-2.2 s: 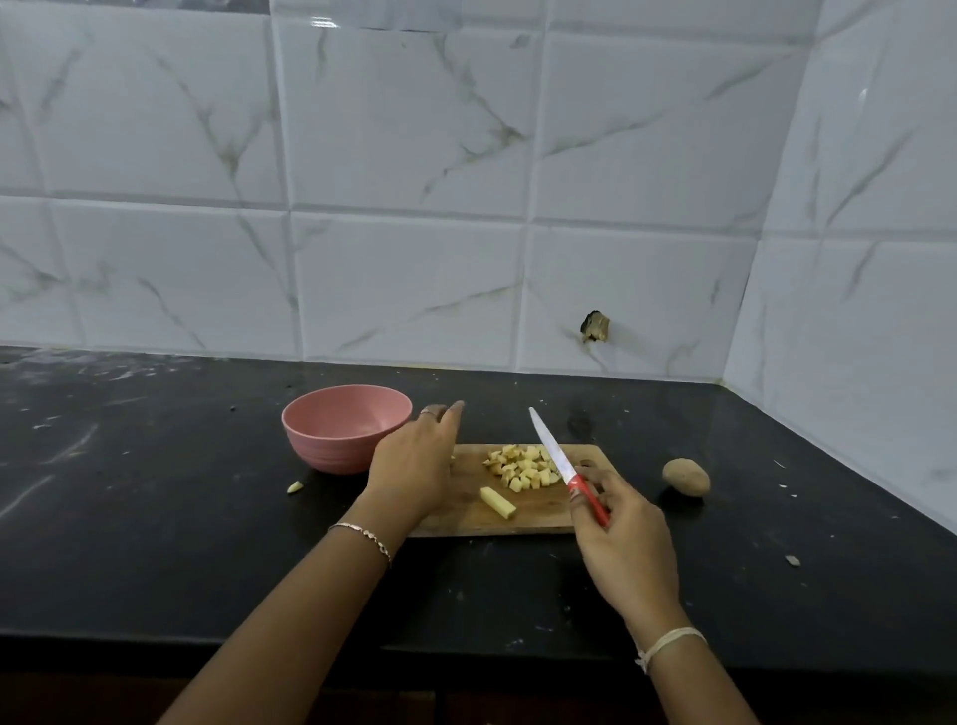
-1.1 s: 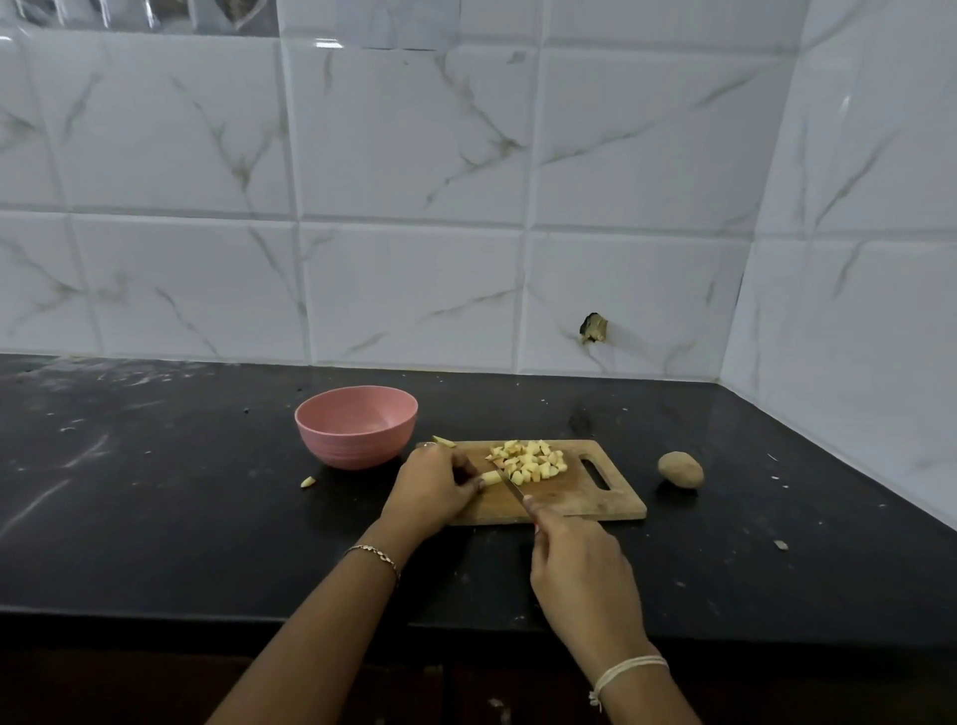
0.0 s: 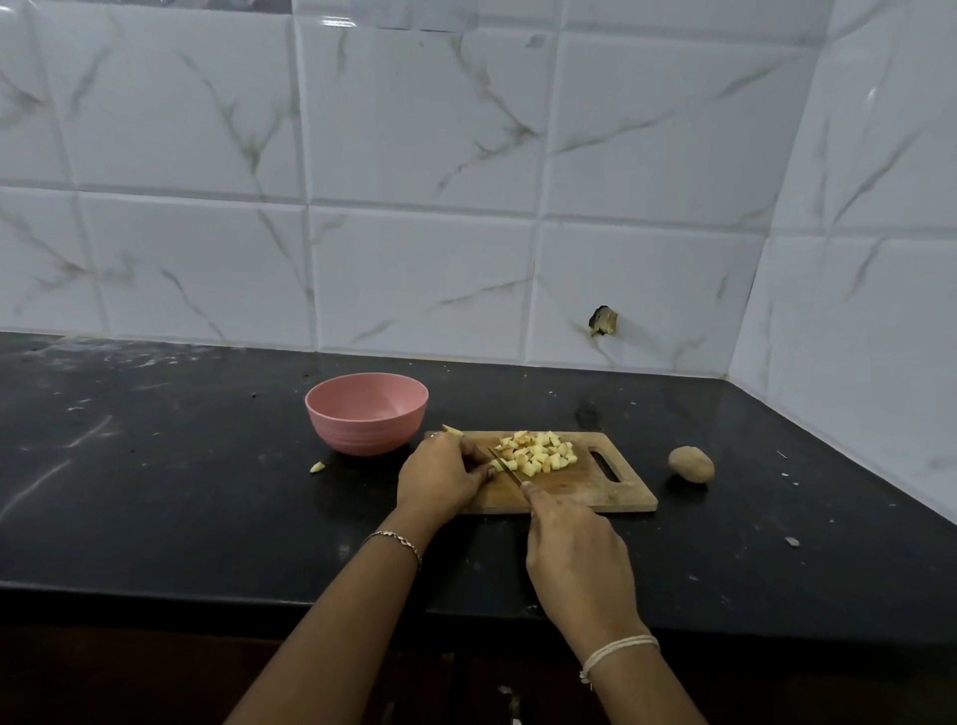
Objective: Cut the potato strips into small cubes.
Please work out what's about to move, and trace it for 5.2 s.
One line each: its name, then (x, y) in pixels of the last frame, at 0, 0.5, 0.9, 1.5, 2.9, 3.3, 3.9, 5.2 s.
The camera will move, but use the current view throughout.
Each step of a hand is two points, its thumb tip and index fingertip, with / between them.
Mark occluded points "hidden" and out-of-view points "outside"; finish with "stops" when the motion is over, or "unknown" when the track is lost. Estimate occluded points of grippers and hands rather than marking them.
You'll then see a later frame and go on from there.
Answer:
red-handled knife: (519, 480) (515, 480) (523, 477) (506, 484) (496, 478) (531, 476) (552, 470) (534, 494)
left hand: (492, 463)/(485, 456) (494, 463)/(488, 455) (483, 470)/(479, 457) (484, 464)/(477, 459) (480, 466)/(474, 461) (486, 461)/(482, 452) (496, 440)/(497, 413) (444, 438)/(448, 404)
right hand: (529, 501)/(523, 451) (528, 505)/(516, 457) (531, 502)/(522, 452) (517, 510)/(505, 484) (504, 504)/(493, 479) (542, 494)/(539, 457) (555, 471)/(557, 454) (541, 496)/(538, 496)

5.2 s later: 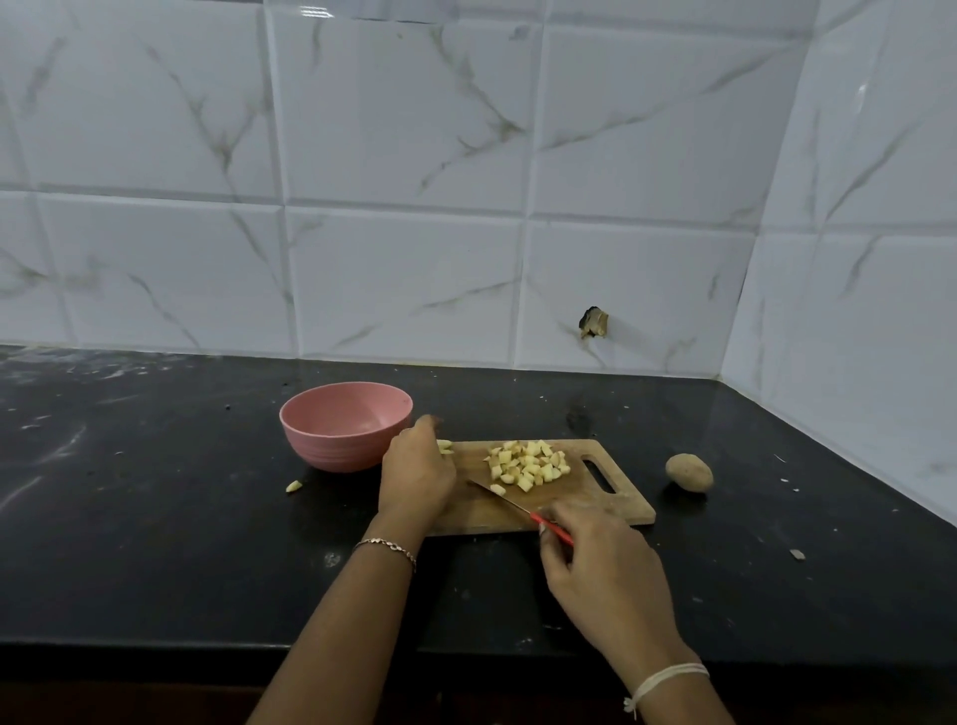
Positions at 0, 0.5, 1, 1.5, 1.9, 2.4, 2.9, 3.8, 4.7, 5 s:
red-handled knife: (526, 513) (543, 490) (537, 486) (527, 495) (510, 507) (496, 502) (485, 491) (535, 501) (541, 494) (541, 490)
thick potato wedge: (444, 447) (443, 454) (465, 476) (471, 482) (472, 483) (475, 484) (476, 481) (452, 471) (484, 483) (495, 488)
left hand: (430, 451)/(434, 414) (440, 459)/(440, 439) (473, 482)/(464, 468) (490, 499)/(462, 468) (485, 497)/(471, 481) (488, 499)/(475, 493) (481, 491)/(471, 479) (458, 480)/(453, 454) (494, 477)/(488, 465) (501, 483)/(493, 473)
right hand: (534, 516)/(530, 516) (547, 500)/(547, 497) (552, 500)/(539, 464) (537, 506)/(527, 459) (522, 517)/(511, 463) (515, 531)/(499, 463) (501, 516)/(480, 467) (547, 494)/(522, 472) (554, 507)/(537, 473) (554, 503)/(538, 470)

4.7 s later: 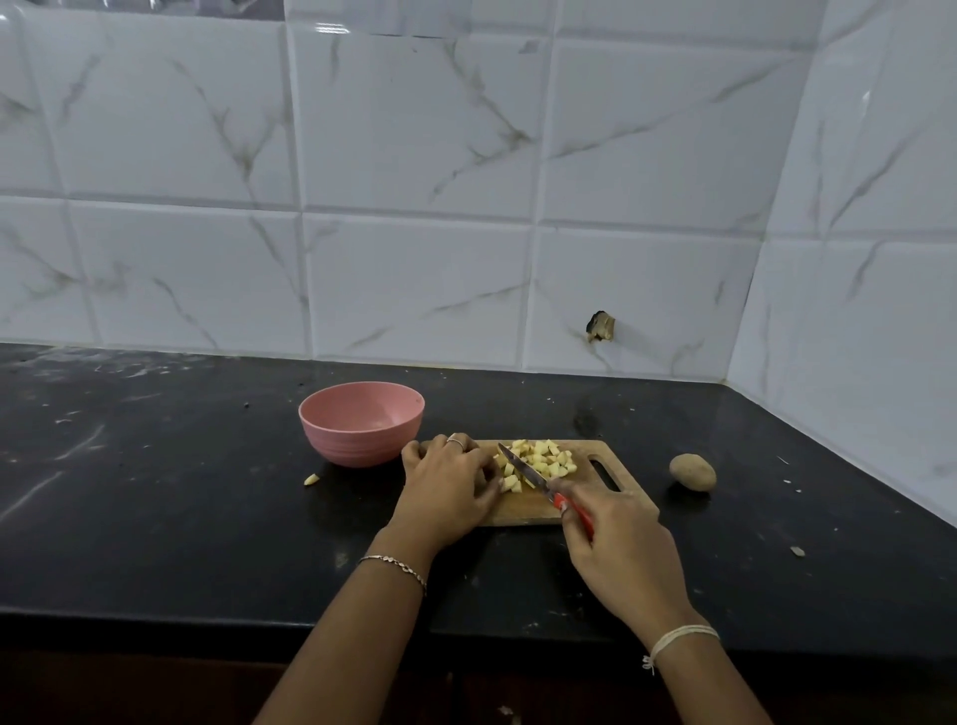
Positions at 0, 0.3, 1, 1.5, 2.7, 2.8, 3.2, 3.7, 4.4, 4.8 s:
red-handled knife: (547, 489) (547, 485) (534, 498) (524, 490) (521, 477) (518, 481) (510, 492) (515, 483) (512, 488) (511, 492)
left hand: (502, 473)/(497, 462) (509, 479)/(501, 470) (492, 466)/(484, 467) (492, 466)/(486, 469) (488, 465)/(481, 474) (487, 465)/(480, 475) (483, 466)/(483, 478) (488, 465)/(482, 476) stops
right hand: (560, 501)/(544, 468) (560, 497)/(545, 466) (544, 508)/(531, 472) (537, 506)/(520, 472) (539, 505)/(527, 452) (533, 508)/(521, 454) (524, 503)/(508, 462) (531, 505)/(521, 460) (527, 511)/(518, 457) (523, 517)/(514, 467)

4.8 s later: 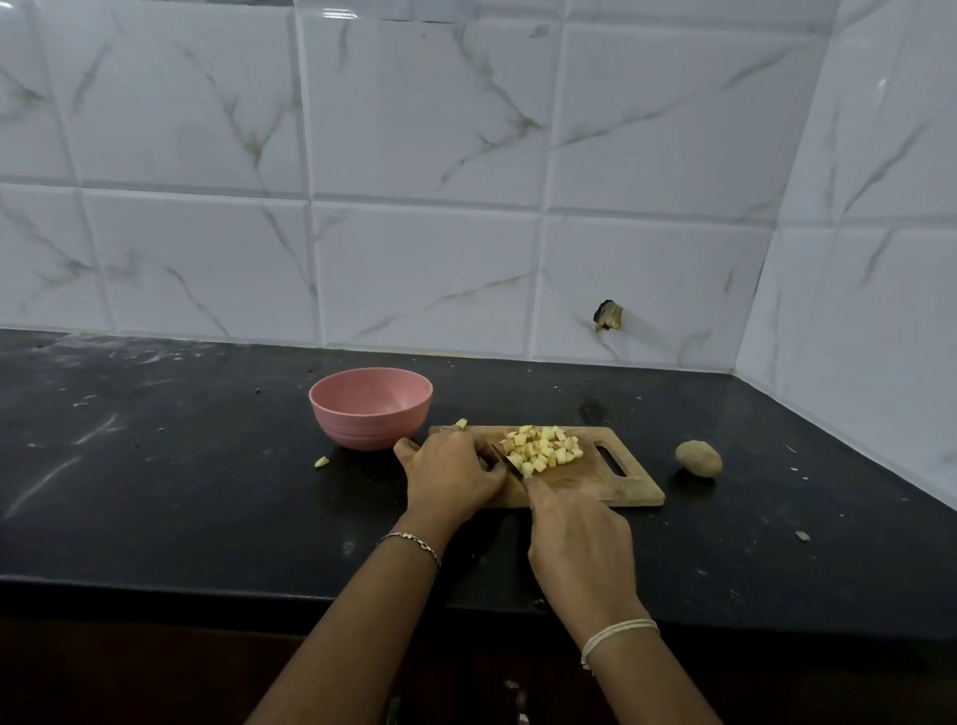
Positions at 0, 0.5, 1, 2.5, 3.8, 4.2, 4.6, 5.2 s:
red-handled knife: (517, 474) (521, 470) (523, 478) (526, 463) (506, 484) (486, 470) (501, 476) (485, 469)
left hand: (500, 450)/(492, 454) (499, 453)/(492, 458) (499, 452)/(490, 459) (472, 450)/(470, 446) (471, 453)/(459, 460) stops
right hand: (530, 499)/(520, 450) (542, 487)/(520, 472) (546, 495)/(527, 485) (543, 477)/(529, 433) (517, 500)/(509, 489) (503, 496)/(486, 474) (513, 495)/(507, 470) (495, 495)/(482, 471)

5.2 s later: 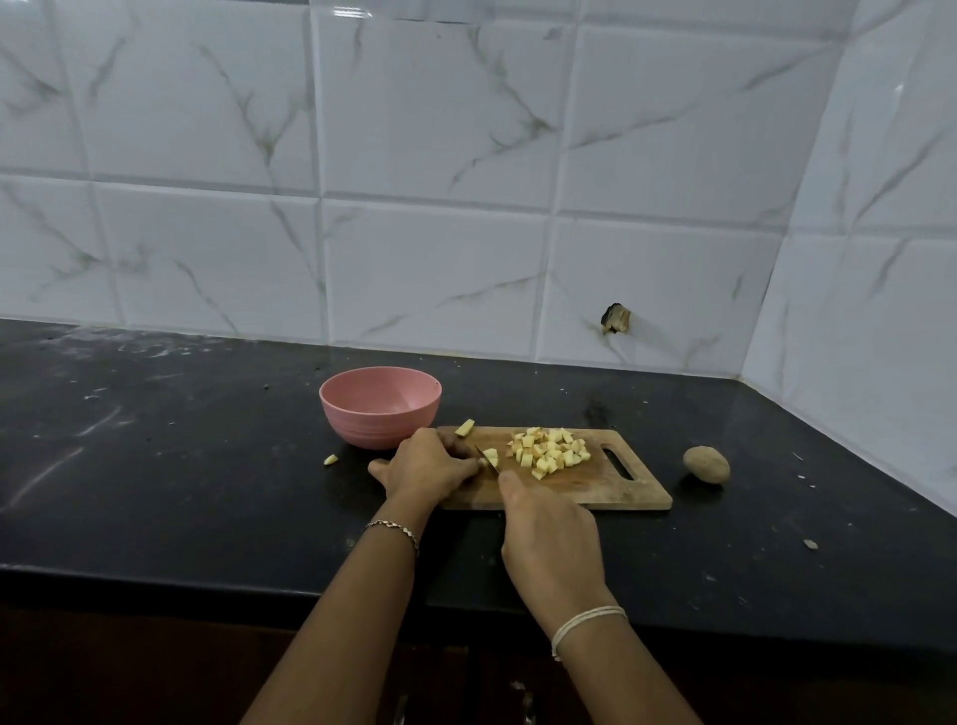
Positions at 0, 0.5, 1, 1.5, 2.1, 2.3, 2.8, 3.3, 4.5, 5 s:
red-handled knife: (495, 471) (504, 488) (540, 463) (537, 462) (518, 471) (516, 475) (503, 469) (501, 472) (509, 468) (499, 474)
short potato strip: (465, 428) (465, 428) (473, 432) (481, 436) (481, 460) stops
left hand: (476, 452)/(472, 458) (445, 440)/(456, 421) (460, 428)/(464, 414) (471, 429)/(477, 424) (480, 460)/(473, 457) (479, 461)/(476, 458) (485, 459)/(478, 463) (478, 458)/(474, 463) stops
right hand: (505, 497)/(493, 473) (516, 515)/(509, 484) (548, 481)/(546, 457) (543, 472)/(544, 448) (527, 479)/(517, 441) (524, 481)/(516, 441) (518, 483)/(504, 457) (514, 491)/(503, 457) (527, 488)/(514, 461) (509, 493)/(500, 475)

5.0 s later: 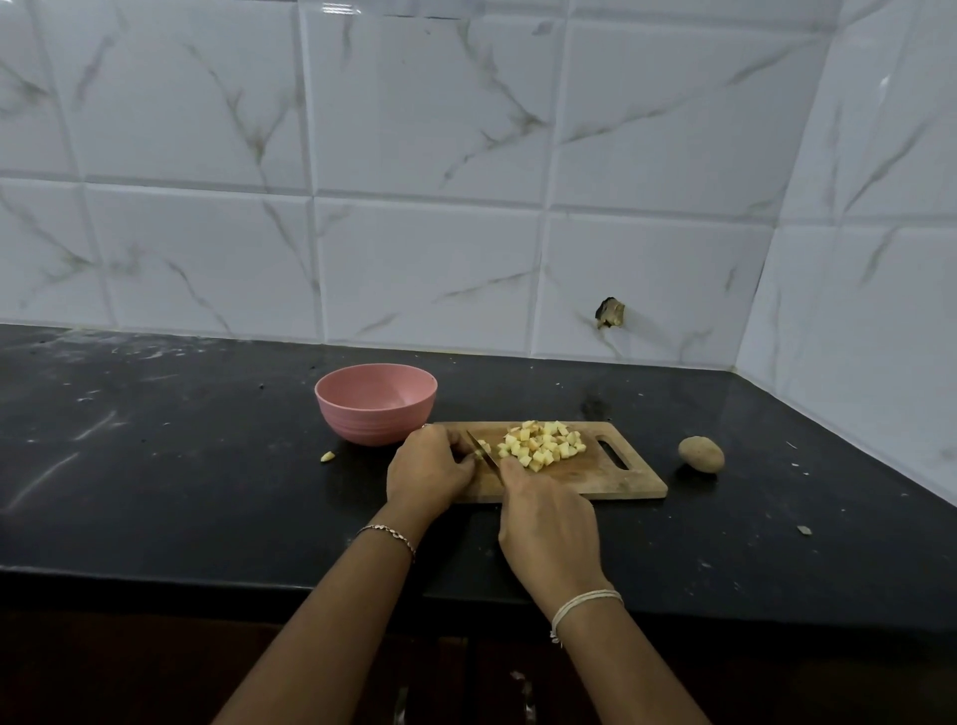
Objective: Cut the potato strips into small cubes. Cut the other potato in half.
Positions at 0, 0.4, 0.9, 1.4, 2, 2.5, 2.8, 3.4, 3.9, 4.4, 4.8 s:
red-handled knife: (495, 466) (502, 461) (533, 442) (564, 439) (571, 444) (583, 453) (608, 464) (624, 455) (732, 400) (736, 412) (746, 416)
pile of potato cubes: (541, 444) (541, 444) (541, 444) (541, 444) (541, 444) (566, 441) (563, 442) (547, 442) (559, 440) (561, 437) (536, 442)
left hand: (472, 452)/(471, 454) (472, 448)/(470, 451) (488, 428)/(481, 429) (475, 415)/(493, 415) (505, 427)/(532, 394) (550, 429)/(564, 426) (548, 430)/(562, 422) (538, 454)/(504, 407) (584, 456)/(539, 402) (589, 448)/(558, 406) (665, 442)/(659, 403)
right hand: (506, 485)/(497, 467) (516, 482)/(506, 447) (544, 459)/(538, 436) (571, 450)/(576, 422) (580, 452)/(584, 422) (594, 453)/(589, 430) (619, 474)/(609, 452) (639, 469)/(628, 465) (734, 417)/(730, 413) (737, 424)/(733, 431) (746, 431)/(741, 437)

